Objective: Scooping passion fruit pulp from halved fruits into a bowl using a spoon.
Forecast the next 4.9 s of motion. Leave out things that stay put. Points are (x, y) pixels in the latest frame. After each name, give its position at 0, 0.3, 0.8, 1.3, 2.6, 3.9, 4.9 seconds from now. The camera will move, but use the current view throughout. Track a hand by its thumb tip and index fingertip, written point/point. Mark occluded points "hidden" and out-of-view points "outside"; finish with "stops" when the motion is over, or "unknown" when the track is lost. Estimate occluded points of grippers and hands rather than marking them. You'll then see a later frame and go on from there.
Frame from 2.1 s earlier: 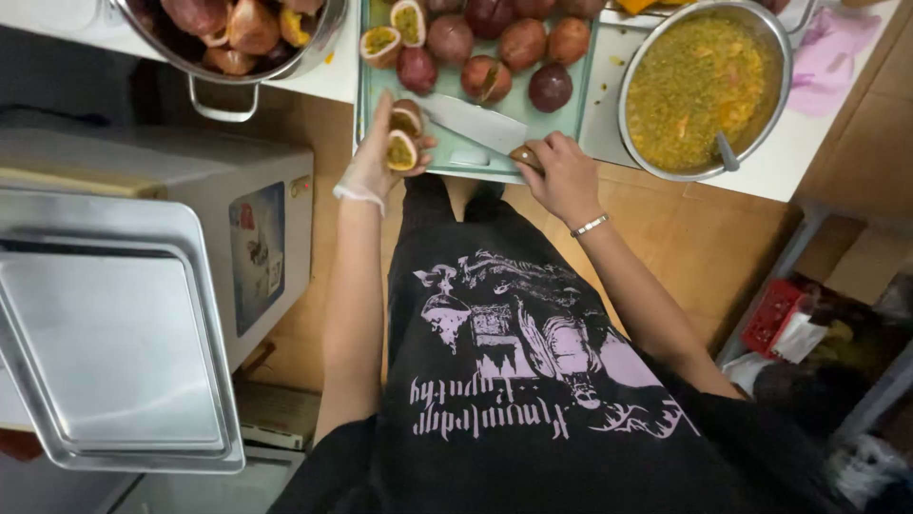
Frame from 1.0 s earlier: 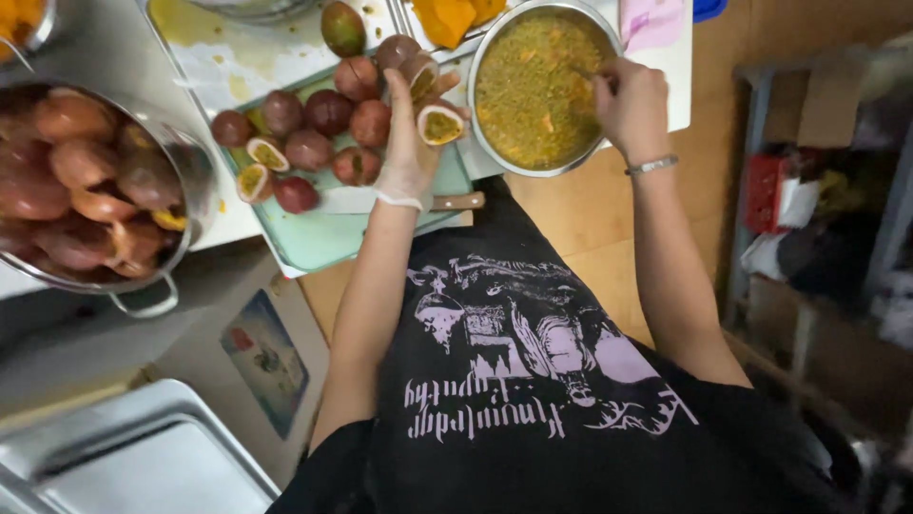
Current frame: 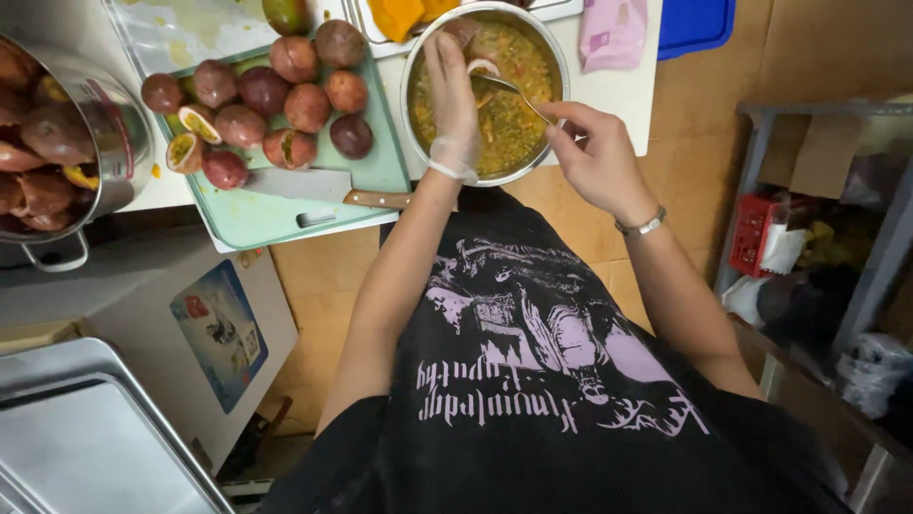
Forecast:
metal spoon: (525, 97) (527, 101) (524, 109) (528, 113) (518, 117) (521, 111) (550, 69)
pair of brownish passion fruit halves: (472, 54) (463, 55) (469, 56) (475, 60) (476, 55) (476, 49) (495, 72)
left hand: (442, 38)/(464, 35) (413, 25)/(469, 31) (428, 27)/(462, 20) (433, 36)/(472, 31) (429, 28)/(490, 30) (431, 20)/(489, 20) (477, 42)/(495, 29)
right hand: (548, 131)/(538, 108) (554, 132)/(544, 111) (550, 147)/(535, 118) (552, 143)/(539, 120) (536, 158)/(532, 143) (541, 153)/(534, 138) (570, 103)/(563, 80)

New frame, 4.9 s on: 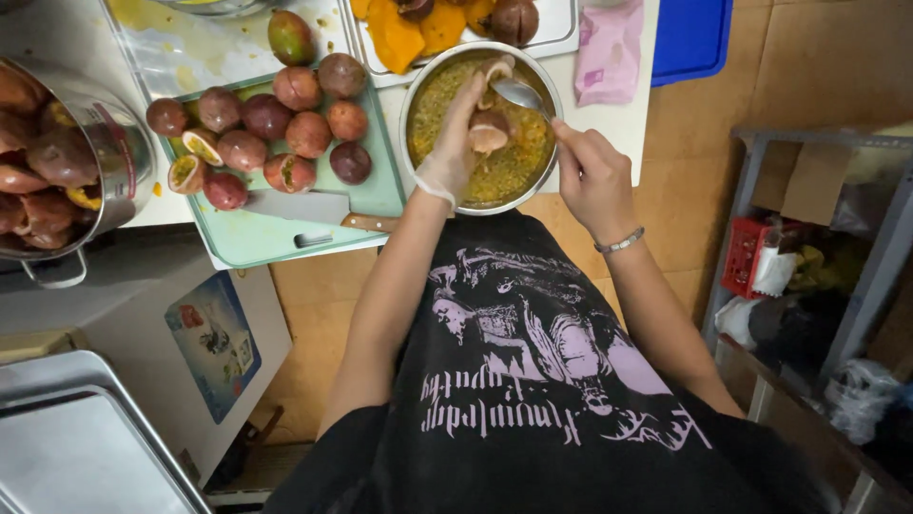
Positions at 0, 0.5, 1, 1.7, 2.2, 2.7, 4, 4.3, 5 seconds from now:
metal spoon: (542, 111) (530, 118) (528, 130) (524, 139) (530, 124) (542, 110) (533, 132) (529, 135) (524, 134)
pair of brownish passion fruit halves: (491, 106) (480, 127) (473, 128) (478, 121) stops
left hand: (473, 78)/(492, 64) (472, 95)/(496, 86) (467, 104)/(480, 86) (475, 96)/(490, 86) (482, 96)/(494, 85) (487, 105)/(491, 76) (475, 92)/(477, 83) (491, 99)/(499, 81) (492, 96)/(493, 75)
right hand: (561, 142)/(555, 121) (556, 151)/(540, 127) (554, 158)/(541, 140) (545, 164)/(538, 146) (557, 154)/(540, 132) (561, 146)/(554, 124) (560, 161)/(546, 141) (555, 163)/(538, 142) (554, 172)/(536, 147)

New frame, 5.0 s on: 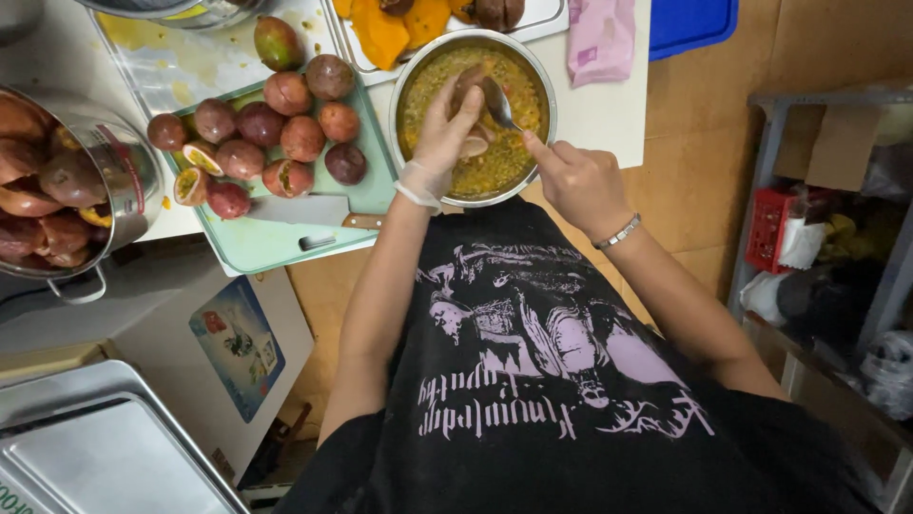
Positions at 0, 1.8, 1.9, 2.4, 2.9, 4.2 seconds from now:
metal spoon: (512, 124) (545, 149) (545, 147) (511, 150) (513, 133) (490, 133)
pinkish-red passion fruit: (287, 93) (287, 93) (287, 93) (293, 93) (356, 98) (465, 118)
right hand: (546, 161)/(524, 136) (558, 177)/(558, 155) (555, 172)/(554, 152) (526, 172)/(522, 153) (530, 163)/(526, 142) (514, 159)/(501, 139)

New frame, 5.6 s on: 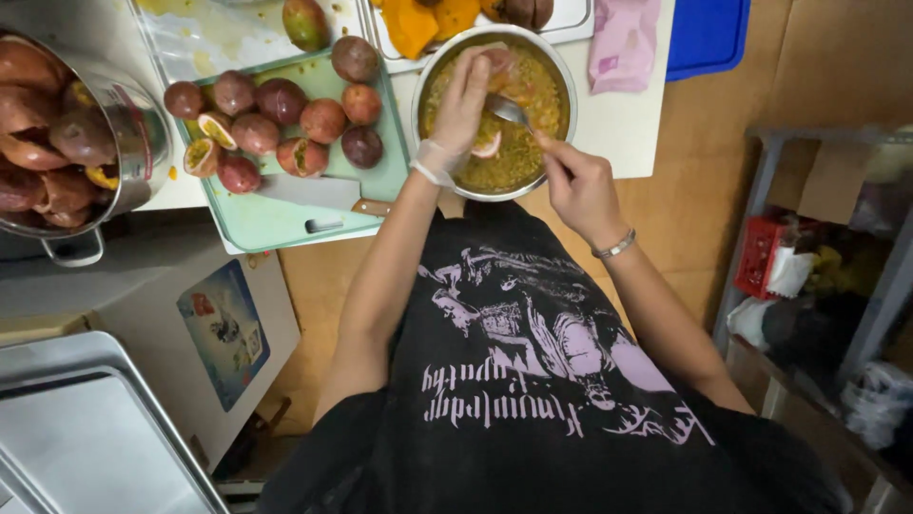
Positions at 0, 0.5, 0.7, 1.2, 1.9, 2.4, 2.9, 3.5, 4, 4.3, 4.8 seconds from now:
metal spoon: (528, 126) (535, 122) (511, 138) (515, 141) (501, 149) (504, 153) (515, 145) (508, 154) stops
left hand: (485, 62)/(503, 56) (466, 58)/(488, 55) (443, 47)/(488, 53) (476, 55)/(484, 47) (506, 53)/(504, 61) (508, 60)/(500, 64) (506, 42)/(508, 65) (508, 49)/(504, 68) (508, 42)/(502, 60) (514, 39)/(495, 72) (501, 35)/(492, 64)
right hand: (549, 157)/(540, 135) (555, 149)/(548, 129) (537, 170)/(520, 149) (540, 169)/(525, 152) (529, 176)/(510, 155) (541, 181)/(515, 163) (539, 169)/(521, 151) (538, 179)/(517, 157) (548, 175)/(519, 154) (542, 182)/(520, 156) (533, 185)/(512, 157)

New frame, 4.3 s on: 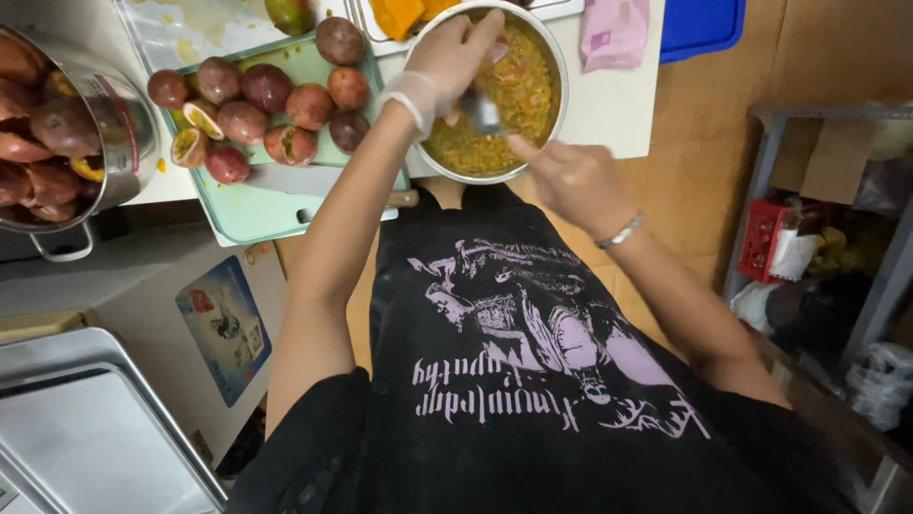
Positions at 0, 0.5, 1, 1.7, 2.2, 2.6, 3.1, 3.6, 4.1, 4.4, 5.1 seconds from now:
metal spoon: (499, 128) (494, 132) (505, 127) (536, 112) (533, 102) (520, 99) (518, 104) (518, 96) (537, 95) (492, 112) (548, 118)
pinkish-red passion fruit: (478, 81) (475, 74) (464, 62) (439, 65) (454, 68) (459, 82) (466, 82) (466, 84) (455, 72) (467, 55) hidden
left hand: (503, 15)/(486, 52) (489, 11)/(482, 43) outside/(475, 29) outside/(476, 19) outside/(483, 24) (475, 17)/(487, 30) (479, 31)/(491, 28) (472, 34)/(484, 23) (460, 21)/(476, 15) (480, 17)/(482, 8) outside
right hand: (536, 163)/(512, 137) (527, 167)/(504, 138) (531, 162)/(514, 133) (559, 141)/(542, 118) (556, 136)/(539, 111) (543, 137)/(528, 108) (542, 142)/(526, 112) (542, 136)/(525, 104) (556, 133)/(541, 103) (522, 142)/(502, 118) (566, 147)/(555, 125)

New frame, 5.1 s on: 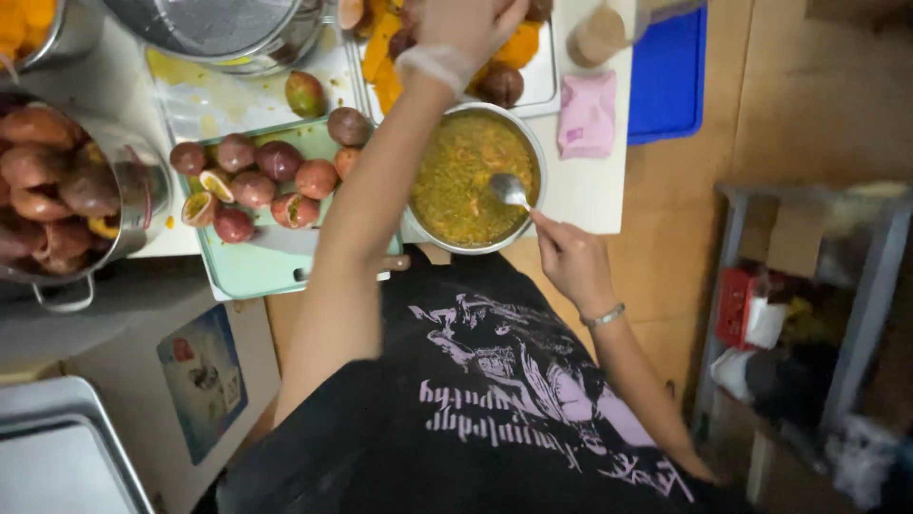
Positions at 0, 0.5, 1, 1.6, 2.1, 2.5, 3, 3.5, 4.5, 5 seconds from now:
metal spoon: (526, 206) (523, 195) (506, 189) (520, 190) (505, 196) (487, 210) (494, 177) (486, 186) (498, 188) (495, 183)
green and red passion fruit: (305, 94) (298, 94) (321, 97) (453, 156) (463, 170) (454, 167) (461, 167) (455, 170) (458, 171) (462, 174)
left hand: (523, 9)/outside (358, 83)/(345, 76) (328, 105)/(317, 89) (440, 165)/(452, 135) (470, 177)/(473, 156) (437, 132)/(459, 138) (435, 131)/(468, 127) (445, 140)/(463, 131) (458, 137)/(471, 136) (471, 145)/(481, 143)
right hand: (542, 231)/(533, 212) (536, 219)/(533, 201) (517, 214)/(516, 196) (538, 219)/(532, 199) (527, 224)/(517, 205) (512, 237)/(497, 216) (513, 210)/(503, 187) (509, 215)/(496, 195) (523, 216)/(504, 196) (530, 216)/(504, 191)

